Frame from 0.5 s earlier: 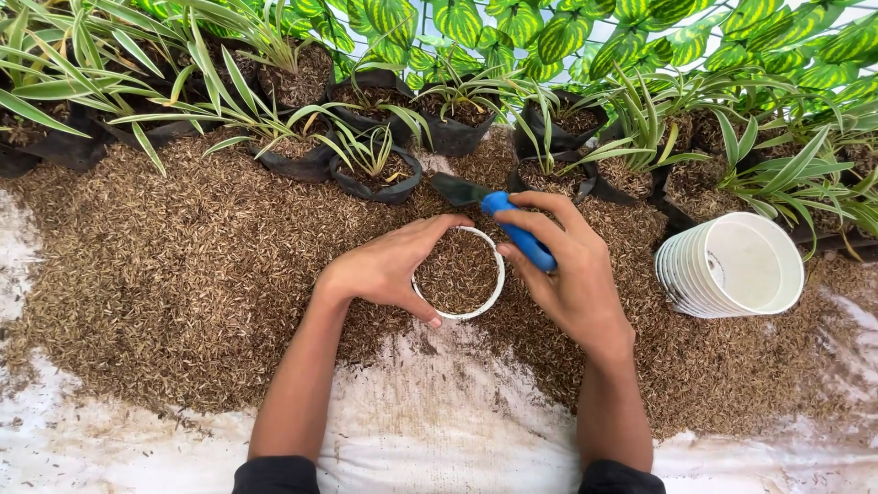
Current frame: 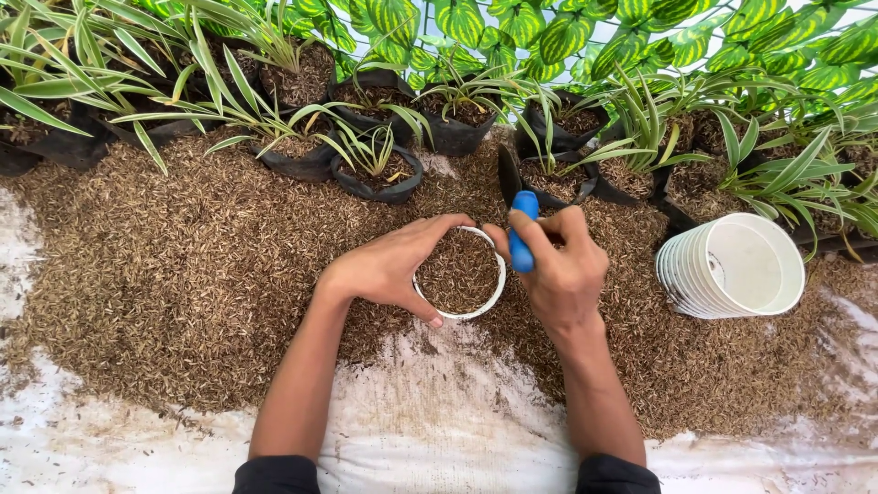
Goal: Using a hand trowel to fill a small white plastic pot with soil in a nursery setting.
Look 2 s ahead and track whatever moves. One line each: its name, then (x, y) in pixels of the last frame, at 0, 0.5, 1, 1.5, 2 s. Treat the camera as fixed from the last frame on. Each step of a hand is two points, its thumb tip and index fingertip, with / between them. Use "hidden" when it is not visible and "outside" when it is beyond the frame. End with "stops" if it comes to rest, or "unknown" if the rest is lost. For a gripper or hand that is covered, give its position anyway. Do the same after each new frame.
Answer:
hand trowel with blue handle: (521, 206) (512, 215) (526, 215) (515, 204) (536, 226)
right hand: (496, 234)/(516, 224) (509, 251)/(500, 238) (562, 259)/(545, 247) (541, 245)/(531, 207) (563, 250)/(547, 218)

